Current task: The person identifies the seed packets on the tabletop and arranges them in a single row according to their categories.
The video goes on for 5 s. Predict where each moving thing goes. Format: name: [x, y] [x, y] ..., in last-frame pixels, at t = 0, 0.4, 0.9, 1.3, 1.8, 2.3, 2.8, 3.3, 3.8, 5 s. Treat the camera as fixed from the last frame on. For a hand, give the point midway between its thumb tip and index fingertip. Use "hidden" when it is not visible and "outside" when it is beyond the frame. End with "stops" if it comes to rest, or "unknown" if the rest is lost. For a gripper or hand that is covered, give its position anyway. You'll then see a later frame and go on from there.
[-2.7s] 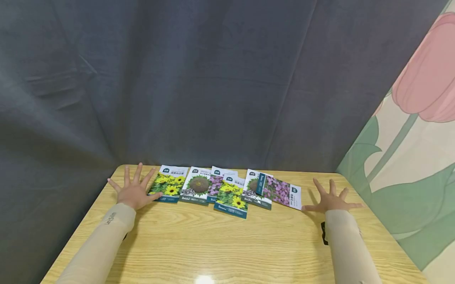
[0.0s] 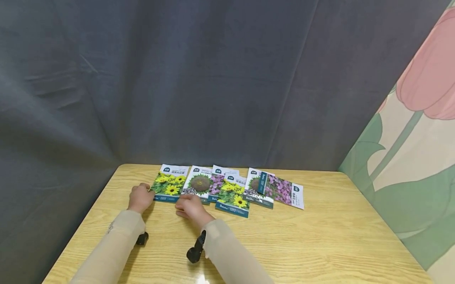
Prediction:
yellow flower seed packet: [169, 184] [169, 186] [166, 188] [161, 193] [157, 207] [149, 216] [147, 226] [145, 231] stops
left hand: [154, 189] [154, 190] [152, 192] [147, 201] [145, 207] [137, 205] [135, 215] [134, 222] [134, 226] [139, 218]
right hand: [183, 200] [184, 201] [184, 200] [180, 208] [178, 218] [170, 231] [167, 237] stops

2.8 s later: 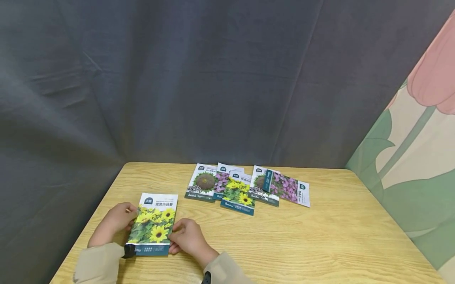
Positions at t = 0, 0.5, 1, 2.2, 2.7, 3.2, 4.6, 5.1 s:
left hand: [141, 212] [141, 219] [140, 224] [145, 216] [163, 206] [192, 203] [227, 195] [227, 195]
right hand: [173, 234] [172, 238] [172, 239] [172, 238] [191, 224] [231, 199] [257, 198] [256, 198]

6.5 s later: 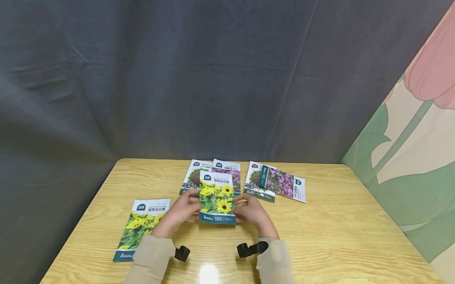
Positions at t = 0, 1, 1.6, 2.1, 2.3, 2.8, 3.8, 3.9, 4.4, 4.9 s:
yellow flower seed packet: [217, 197] [194, 218] [187, 226] [181, 229] stops
left hand: [206, 198] [183, 201] [176, 210] [171, 213] [170, 213] [168, 216] [171, 209] [173, 205] [185, 195] [184, 188]
right hand: [238, 205] [215, 223] [209, 229] [204, 232] [203, 232] [203, 231] [207, 220] [209, 216] [216, 205] [217, 199]

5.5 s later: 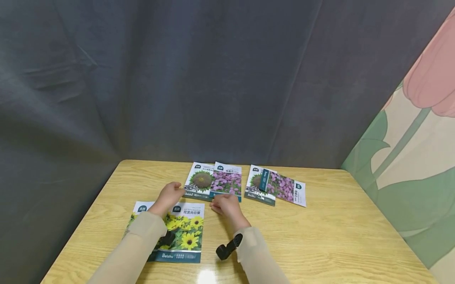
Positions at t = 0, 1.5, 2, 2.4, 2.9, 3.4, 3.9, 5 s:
sunflower head seed packet: [200, 181] [197, 183] [208, 195] [216, 207] [220, 220] [218, 227] [217, 232] [217, 232]
left hand: [187, 187] [186, 191] [195, 203] [202, 214] [207, 229] [206, 238] stops
right hand: [219, 197] [216, 199] [229, 197] [241, 193] [242, 198] [237, 204] stops

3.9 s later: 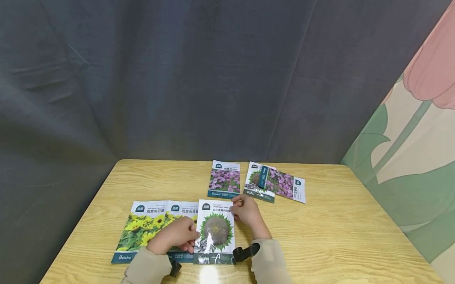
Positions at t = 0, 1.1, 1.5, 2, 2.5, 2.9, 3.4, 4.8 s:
left hand: [202, 239] [203, 237] [202, 236] [208, 222] [220, 205] [232, 194] [244, 190] [246, 183]
right hand: [236, 205] [235, 205] [236, 204] [245, 197] [266, 191] [276, 191] [276, 192] [269, 196]

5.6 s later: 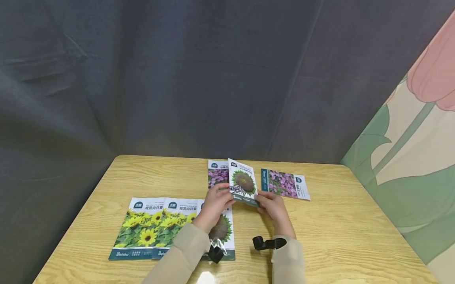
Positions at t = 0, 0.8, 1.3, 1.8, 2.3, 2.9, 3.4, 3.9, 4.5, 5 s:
sunflower head seed packet: [242, 182] [249, 203] [250, 213] [251, 223] [250, 227] stops
left hand: [236, 191] [238, 209] [239, 214] [240, 221] [239, 227] [237, 226] [238, 224] [238, 225] [231, 207] [215, 192]
right hand: [262, 195] [267, 192] [267, 197] [270, 198] [266, 201] [267, 203] [267, 204] [267, 204] [264, 198] [254, 190]

